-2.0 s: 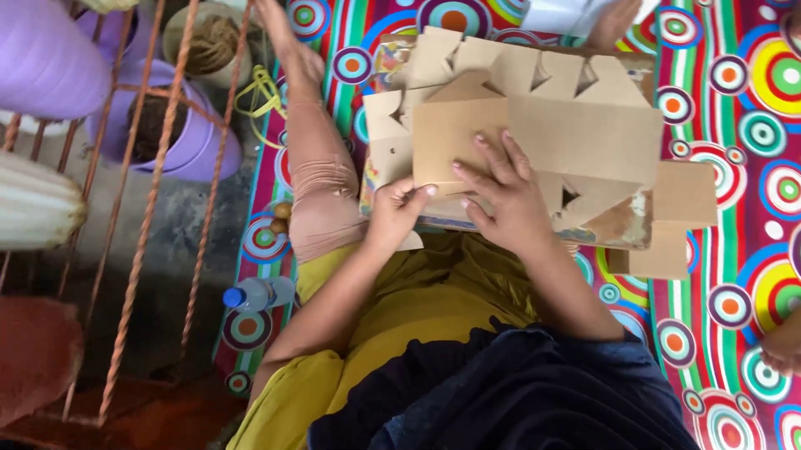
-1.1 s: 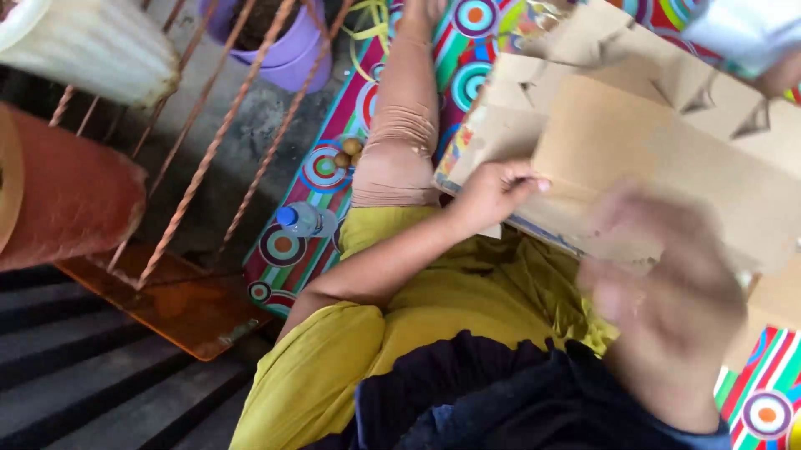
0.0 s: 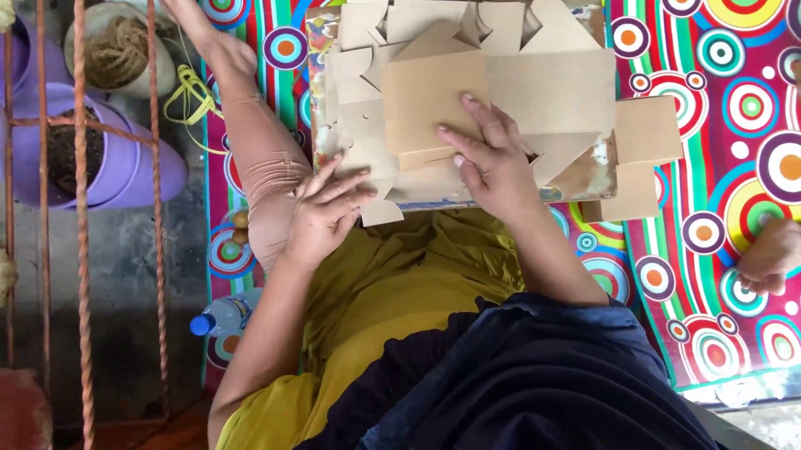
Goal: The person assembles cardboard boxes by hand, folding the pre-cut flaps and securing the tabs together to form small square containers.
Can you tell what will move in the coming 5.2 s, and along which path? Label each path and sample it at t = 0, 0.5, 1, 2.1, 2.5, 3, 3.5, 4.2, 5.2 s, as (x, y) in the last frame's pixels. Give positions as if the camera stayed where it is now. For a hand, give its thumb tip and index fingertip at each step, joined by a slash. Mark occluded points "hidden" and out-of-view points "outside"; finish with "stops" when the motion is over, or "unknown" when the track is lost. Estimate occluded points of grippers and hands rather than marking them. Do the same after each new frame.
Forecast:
left hand: (357, 202)/(373, 197) (413, 163)/(410, 158) (434, 157)/(431, 161) (418, 169)/(381, 103) (412, 167)/(366, 92) (417, 157)/(389, 122) (413, 147)/(388, 111) (404, 143)/(407, 175) (410, 133)/(401, 137)
right hand: (459, 152)/(437, 129) (465, 151)/(447, 128) (469, 154)/(443, 130) (475, 132)/(492, 90) (482, 128)/(495, 87) (480, 129)/(493, 86) (483, 127)/(492, 86) (440, 159)/(423, 120) (407, 157)/(431, 142)

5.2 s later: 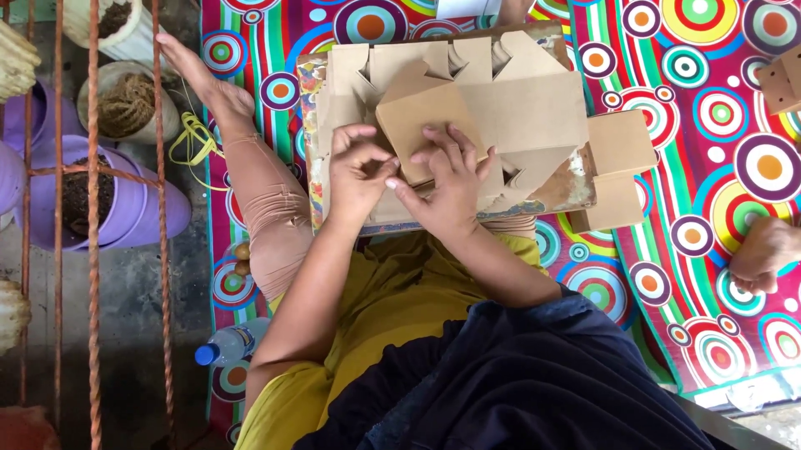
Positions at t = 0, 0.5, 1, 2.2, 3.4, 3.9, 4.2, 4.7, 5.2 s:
small brown cardboard box: (425, 127) (426, 133) (400, 142) (419, 150) (416, 142) (412, 141) (410, 141) (412, 125) (428, 120)
left hand: (395, 158)/(387, 161) (395, 163)/(385, 117) (397, 177)/(370, 151) (375, 173)/(372, 148) (426, 208)/(404, 171) (380, 208)/(358, 150) (383, 190)/(365, 163) (335, 174)/(311, 162) (399, 181)/(395, 180)
right hand: (394, 179)/(414, 165) (398, 183)/(411, 168) (438, 174)/(422, 152) (452, 202)/(445, 176) (472, 164)/(456, 151) (433, 186)/(423, 155) (432, 187)/(422, 163) (404, 176)/(422, 180) (429, 162)/(441, 168)

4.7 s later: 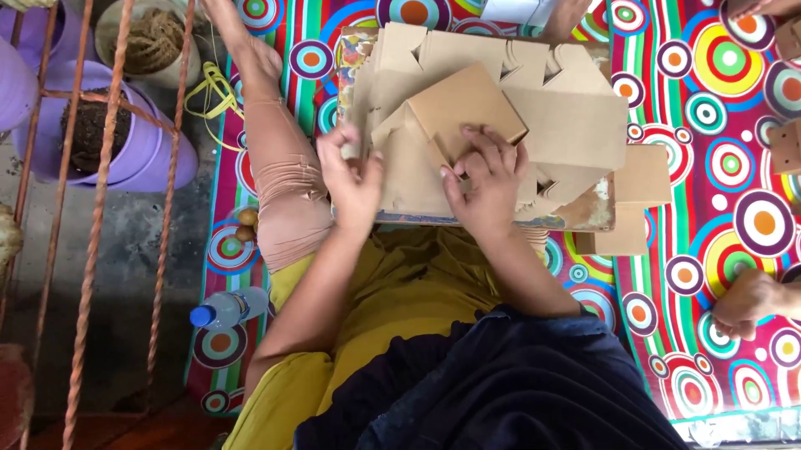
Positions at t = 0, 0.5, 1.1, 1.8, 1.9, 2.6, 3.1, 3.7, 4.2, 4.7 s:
small brown cardboard box: (463, 117) (482, 115) (494, 113) (495, 121) (497, 122) (493, 116) (494, 116) (496, 113) (492, 115) (488, 117)
left hand: (374, 152)/(354, 135) (433, 171)/(430, 169) (460, 153)/(469, 146) (457, 159)/(461, 151) (458, 161)/(463, 152) (449, 154)/(461, 145) (452, 154)/(447, 148) (456, 165)/(454, 154) (438, 167)/(445, 162) (433, 195)/(429, 168)
right hand: (444, 167)/(461, 175) (473, 158)/(484, 166) (479, 160)/(483, 161) (481, 191)/(481, 189) (493, 186)/(492, 185) (500, 175)/(503, 175) (507, 168)/(504, 162) (498, 165)/(500, 160) (498, 177)/(493, 169) (513, 201)/(507, 197)

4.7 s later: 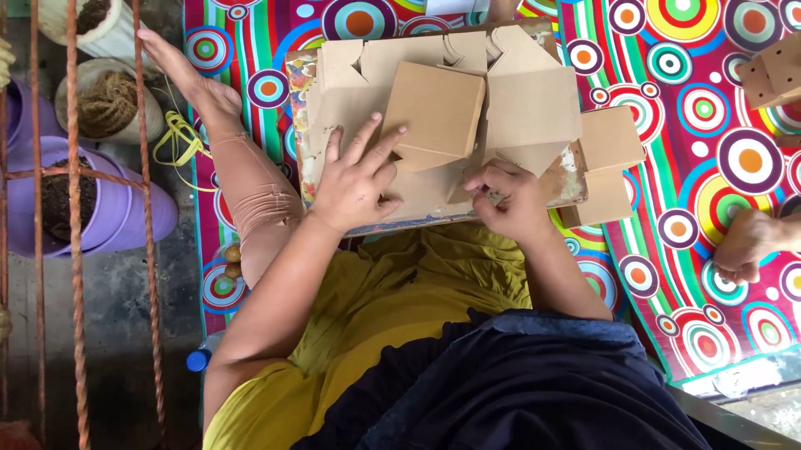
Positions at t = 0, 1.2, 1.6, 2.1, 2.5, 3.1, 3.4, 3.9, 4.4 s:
small brown cardboard box: (433, 115) (432, 108) (431, 107) (431, 106) (443, 100) (456, 95) stops
left hand: (398, 201)/(387, 175) (387, 189)/(384, 173) (380, 179)/(369, 174) (366, 166)/(378, 148) (389, 142)/(407, 108) (395, 159)/(417, 119) (410, 167)/(416, 135) (408, 157)/(412, 152) (415, 153)/(413, 164)
right hand: (474, 192)/(467, 189) (439, 177)/(439, 177) (441, 205)/(446, 181) (452, 175)/(455, 181) (450, 164)/(455, 173) (468, 155)/(470, 157) (467, 159)/(470, 157) (464, 172)/(463, 163) (475, 145)/(480, 148)

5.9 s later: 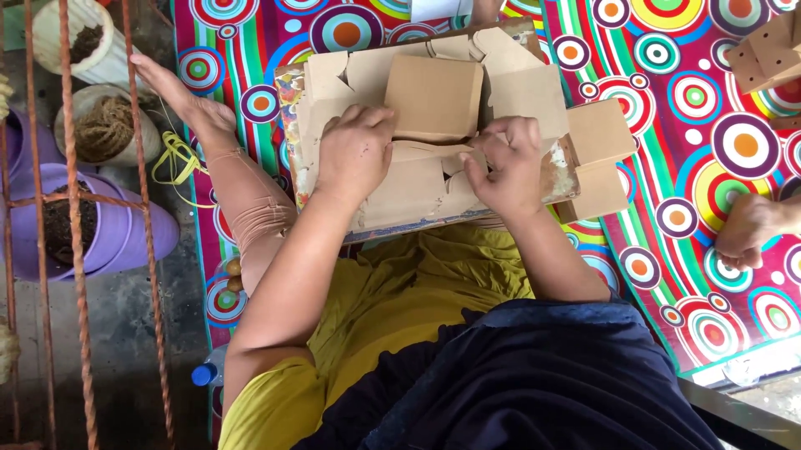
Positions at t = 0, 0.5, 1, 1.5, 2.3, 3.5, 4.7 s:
left hand: (385, 145)/(392, 132) (408, 148)/(403, 144) (403, 140)/(395, 142) (411, 137)/(407, 133) (375, 121)/(397, 112) (404, 142)/(398, 145) (408, 171)/(344, 126)
right hand: (467, 152)/(472, 146) (464, 145)/(462, 147) (489, 154)/(484, 159) (443, 154)/(450, 153) (441, 141)/(445, 135) (439, 136)/(432, 127) (431, 134)/(435, 131)

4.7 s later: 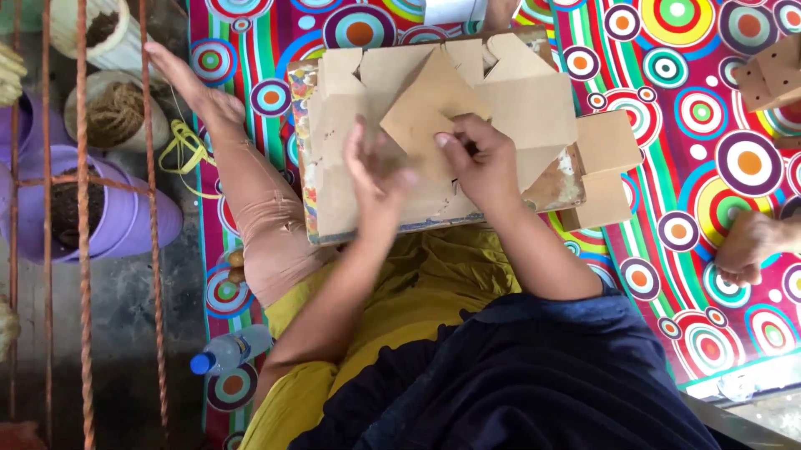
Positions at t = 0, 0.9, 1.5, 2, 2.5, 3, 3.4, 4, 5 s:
small brown cardboard box: (434, 115) (405, 179) (430, 278) (428, 296) (433, 295) stops
left hand: (419, 172)/(357, 125) (394, 211)/(390, 199) (398, 278)/(402, 264) (406, 309)/(415, 293) (412, 313)/(413, 293) (421, 313)/(413, 293) (424, 313)/(423, 296) (430, 321)/(414, 289) (428, 315)/(424, 298)
right hand: (442, 137)/(446, 134) (405, 198)/(402, 187) (449, 234)/(431, 219) (454, 289)/(437, 283) (470, 299)/(443, 292) (452, 299)/(443, 277) (450, 281)/(447, 276) (476, 336)/(444, 296) (456, 294)/(447, 271)

